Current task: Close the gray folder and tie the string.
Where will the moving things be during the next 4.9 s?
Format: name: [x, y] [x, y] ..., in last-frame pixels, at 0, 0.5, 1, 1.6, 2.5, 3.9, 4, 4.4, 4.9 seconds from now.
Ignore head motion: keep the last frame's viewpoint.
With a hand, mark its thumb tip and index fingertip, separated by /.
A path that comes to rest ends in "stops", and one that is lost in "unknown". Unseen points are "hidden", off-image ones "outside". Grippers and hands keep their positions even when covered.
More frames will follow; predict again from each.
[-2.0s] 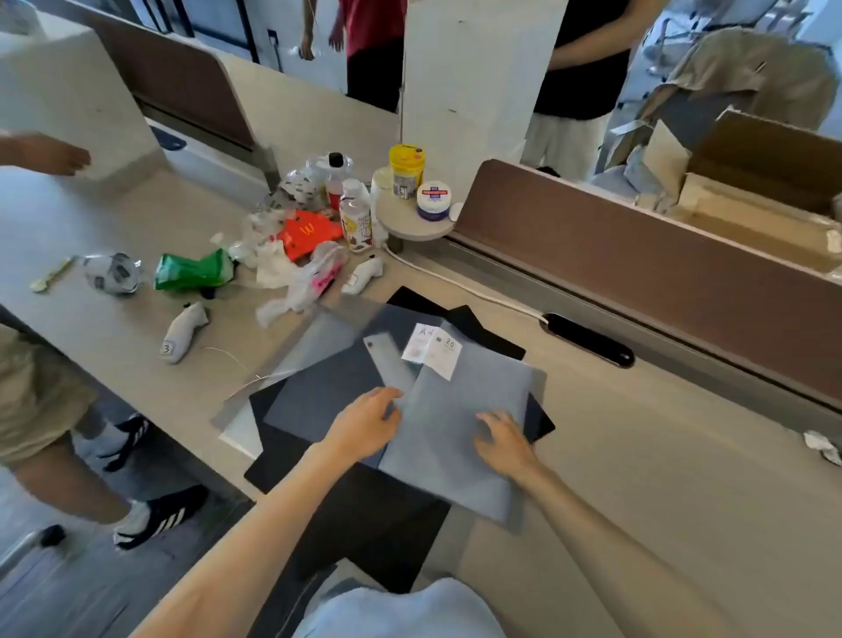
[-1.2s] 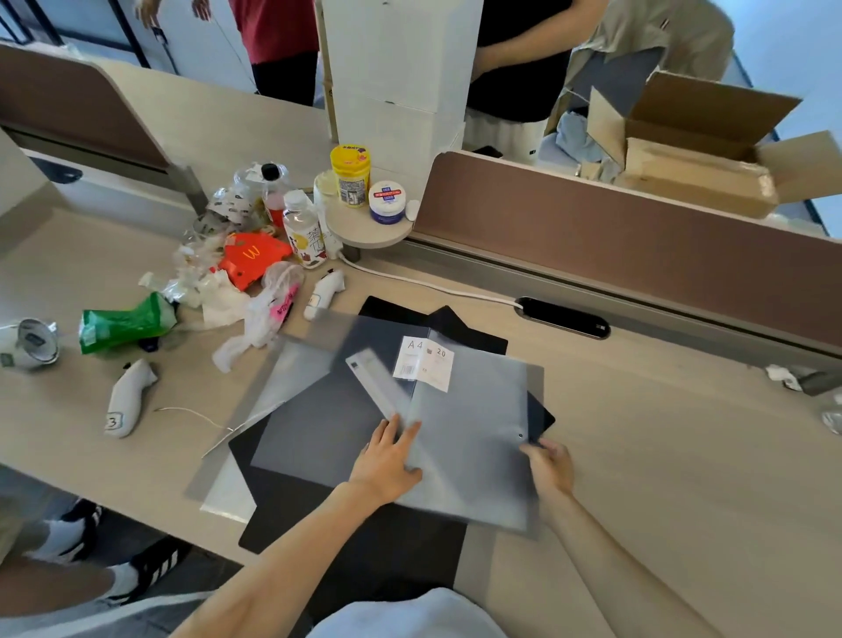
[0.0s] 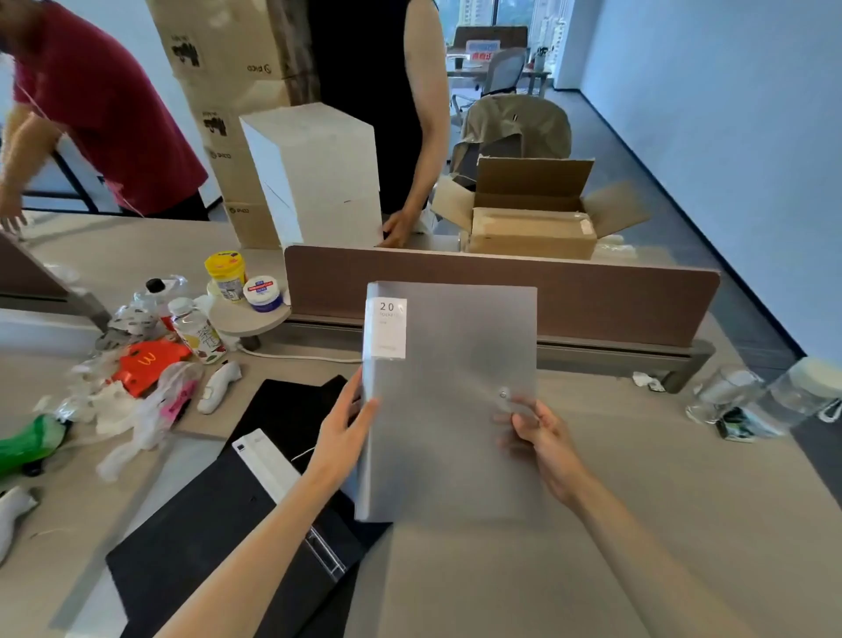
translucent gray folder with string: [450, 401] [505, 413] [498, 472] [469, 531] [484, 538] [463, 537] [463, 537] [467, 538] [472, 542]
left hand: [380, 395]/[365, 366] [447, 424]/[432, 409] [438, 471]/[431, 460] [429, 526]/[408, 522] [523, 559]/[519, 518] [480, 558]/[494, 522] [484, 562]/[495, 523] [488, 588]/[494, 523] [485, 576]/[498, 542]
right hand: [511, 415]/[504, 400] [564, 433]/[553, 413] [546, 462]/[545, 467] [532, 536]/[530, 536] [572, 549]/[558, 541] [574, 580]/[570, 567] [602, 605]/[585, 582] [616, 571]/[604, 561] [531, 527]/[537, 538]

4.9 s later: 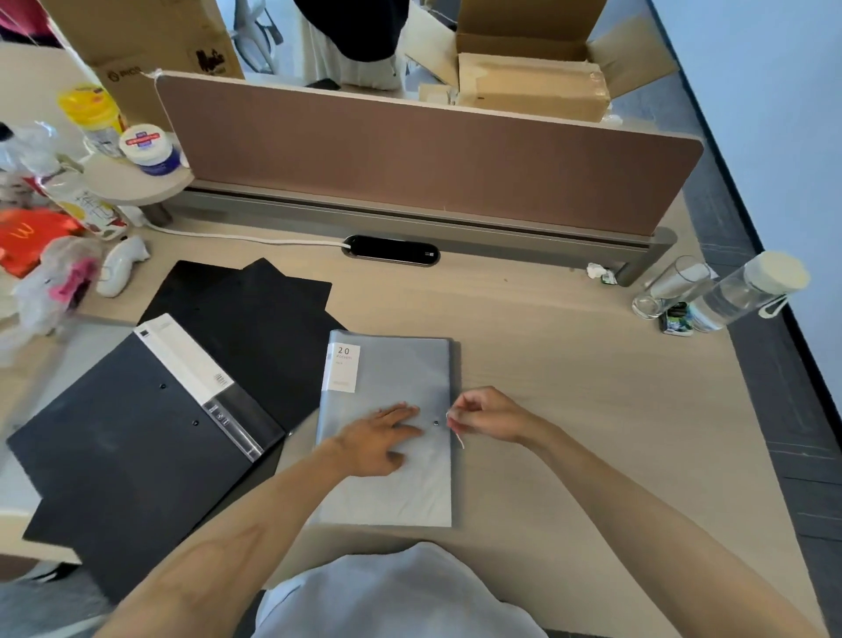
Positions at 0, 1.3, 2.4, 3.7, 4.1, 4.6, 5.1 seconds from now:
translucent gray folder with string: [388, 428] [384, 413] stops
left hand: [404, 455]/[422, 425] [411, 442]/[428, 420] [406, 464]/[416, 402] [409, 458]/[392, 381] stops
right hand: [450, 414]/[454, 424] [421, 394]/[425, 402] [465, 417]/[466, 422] [460, 422]/[459, 413] [454, 418]/[461, 418] [471, 431]/[454, 423] [443, 417]/[449, 417]

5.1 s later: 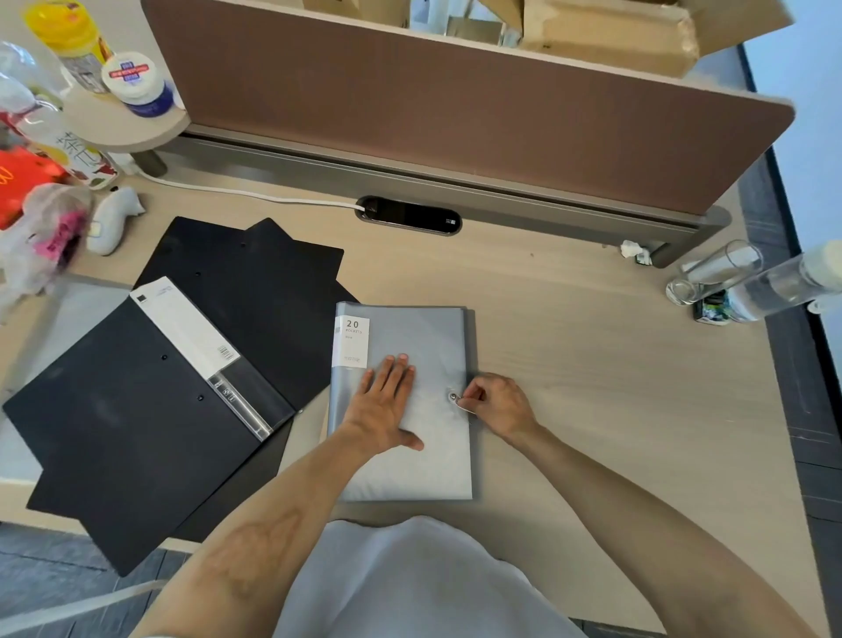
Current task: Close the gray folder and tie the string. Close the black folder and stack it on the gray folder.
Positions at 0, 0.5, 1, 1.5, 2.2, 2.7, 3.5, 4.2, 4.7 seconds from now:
translucent gray folder with string: [404, 400] [405, 400] [403, 401] [437, 412] [584, 424] [611, 428] [602, 400] stops
black folder with white spine label: [209, 363] [209, 363] [209, 363] [209, 363] [209, 363] [209, 363] [214, 371] [203, 399] [186, 400]
left hand: [425, 440]/[409, 362] [424, 439]/[408, 364] [378, 403]/[374, 363] [384, 374]/[371, 350] [545, 370]/[530, 349] [539, 376]/[547, 372] [259, 369]/[257, 343] [223, 421]/[175, 372] [208, 412]/[141, 375]
right hand: [461, 402]/[467, 402] [468, 408]/[466, 409] [481, 391]/[472, 370] [503, 403]/[499, 393] [655, 435]/[661, 421] [652, 412]/[644, 393] [343, 369]/[356, 345] [333, 337]/[362, 344] [330, 358]/[313, 341]

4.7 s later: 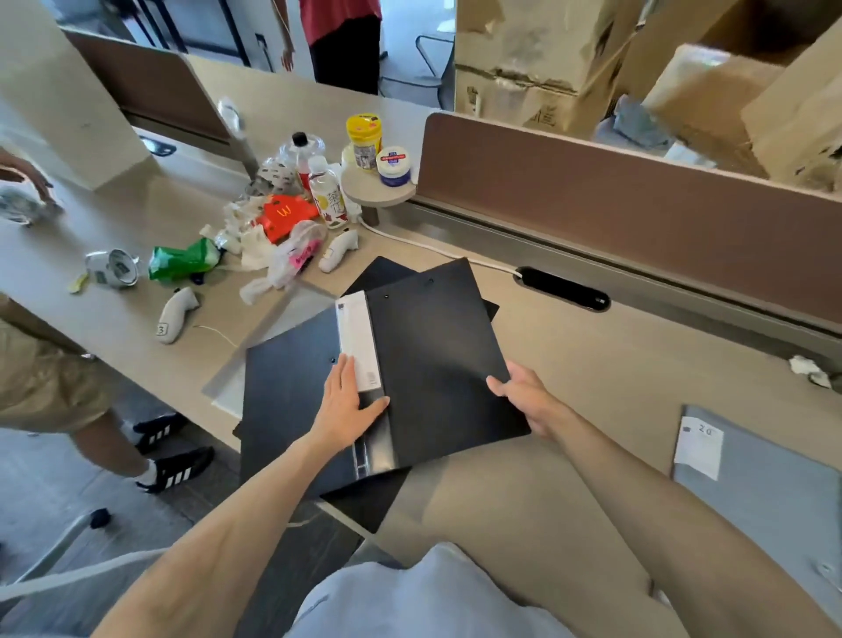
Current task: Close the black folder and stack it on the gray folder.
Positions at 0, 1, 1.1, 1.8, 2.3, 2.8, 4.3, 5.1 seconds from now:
translucent gray folder with string: [763, 506] [763, 506] [763, 506] [748, 531] [701, 486] [705, 495] [701, 467] [701, 467]
black folder with white spine label: [375, 381] [549, 448] [561, 451] [638, 476] [674, 588] stops
black folder with white spine label and rivets: [382, 276] [382, 276] [382, 276] [382, 276] [382, 276] [382, 276] [378, 382] [398, 385]
left hand: [385, 396]/[348, 355] [499, 415]/[489, 391] [509, 419]/[497, 398] [614, 467]/[606, 431] [634, 492]/[624, 452] [631, 474]/[634, 483] [352, 353]/[342, 337] [332, 309]/[335, 316]
right hand: [487, 381]/[475, 365] [654, 484]/[636, 461] [686, 501]/[666, 474] [819, 570]/[822, 564] [762, 549]/[761, 518] [773, 540]/[762, 510] [458, 334]/[472, 333] [475, 348]/[490, 340]

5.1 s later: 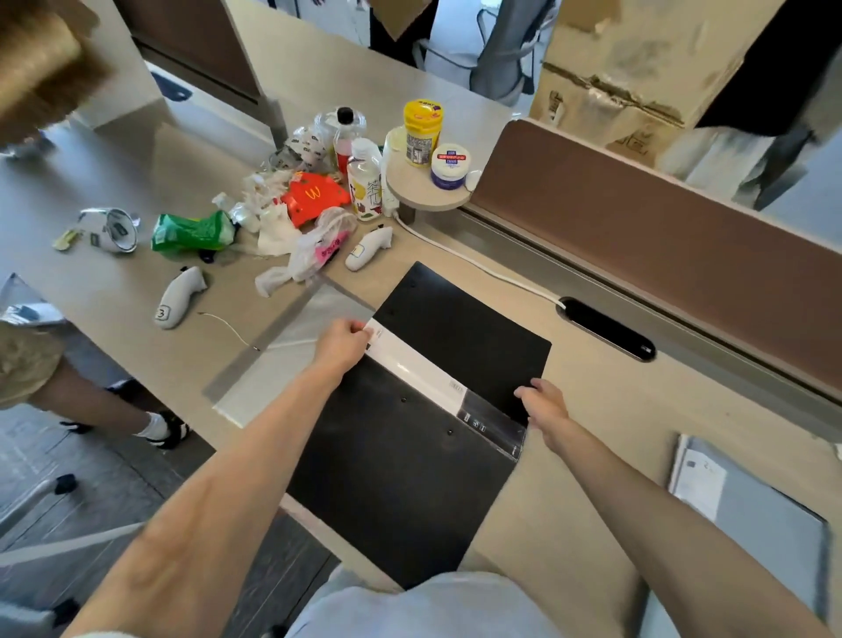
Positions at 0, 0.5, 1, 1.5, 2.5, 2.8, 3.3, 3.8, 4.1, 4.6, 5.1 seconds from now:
translucent gray folder with string: [750, 533] [750, 533] [750, 533] [750, 533] [750, 533] [738, 587] [723, 561] [581, 455] [574, 450] [611, 490] [721, 574]
black folder with white spine label: outside outside outside outside outside outside outside [551, 547] [536, 537] [574, 585] outside
black folder with white spine label and rivets: [424, 414] [529, 434] [564, 453] [532, 413] [584, 463] [584, 463] [584, 463] [584, 463] [584, 463] [577, 593] outside
left hand: [367, 328]/[369, 334] [491, 283]/[500, 290] [514, 339]/[476, 311] [487, 379]/[466, 369] [624, 502]/[622, 463] [701, 586]/[668, 550] [714, 566]/[686, 537] [553, 452]/[540, 435] [538, 436]/[516, 417] [562, 490]/[552, 458] [675, 574]/[660, 534]
right hand: [518, 391]/[531, 380] [616, 369]/[619, 358] [655, 397]/[649, 384] [618, 362]/[613, 353] [708, 541]/[707, 519] outside/[801, 635] [796, 608]/[780, 624] [654, 478]/[648, 495] [629, 471]/[628, 474] [678, 521]/[673, 530] [791, 621]/[782, 623]

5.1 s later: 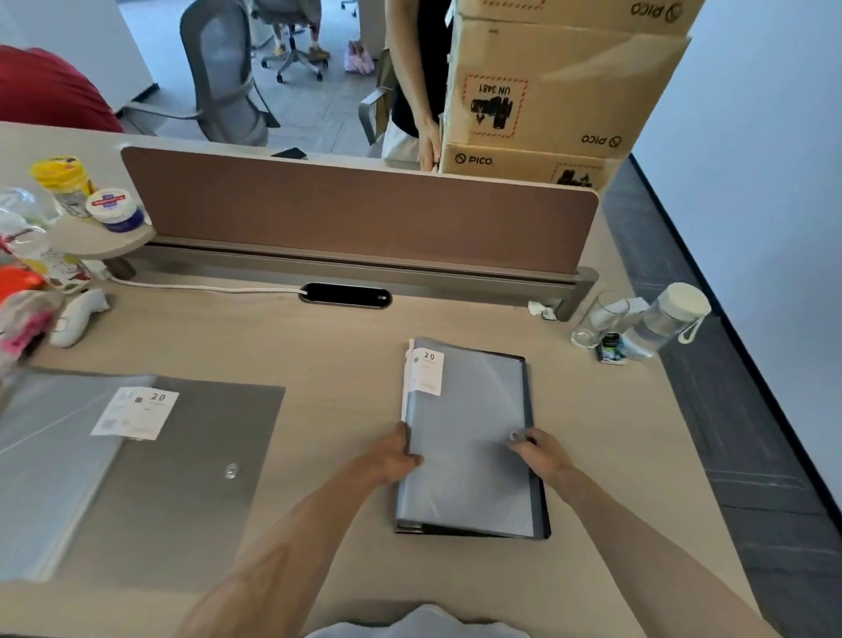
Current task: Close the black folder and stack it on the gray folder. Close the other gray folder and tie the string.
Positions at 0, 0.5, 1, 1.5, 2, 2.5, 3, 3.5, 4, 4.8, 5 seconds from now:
translucent gray folder with string: [470, 438] [465, 413] stops
black folder with white spine label: [467, 530] [409, 390] stops
black folder with white spine label and rivets: [467, 535] [402, 394] stops
translucent gray folder with string: [105, 474] [105, 474] [105, 474] [95, 484] [89, 482] [93, 486] [89, 486] [115, 413] [156, 283] [170, 452] [182, 452]
left hand: [418, 457]/[410, 434] [334, 429]/[340, 412] [127, 459]/[146, 448] [107, 450]/[117, 424] [98, 437]/[110, 428] [99, 455]/[117, 432] [88, 481]/[94, 450] [86, 431]/[77, 414] [56, 315]/[127, 320] [107, 436]/[112, 419] [104, 438]/[112, 421]
right hand: [508, 442]/[514, 447] [419, 419]/[416, 397] [255, 428]/[266, 418] [237, 383]/[250, 380] [243, 366]/[239, 371] [213, 440]/[226, 422] [201, 454]/[214, 423] [168, 367]/[177, 339] [157, 241]/[145, 216] [237, 387]/[234, 383] [238, 389]/[238, 385]

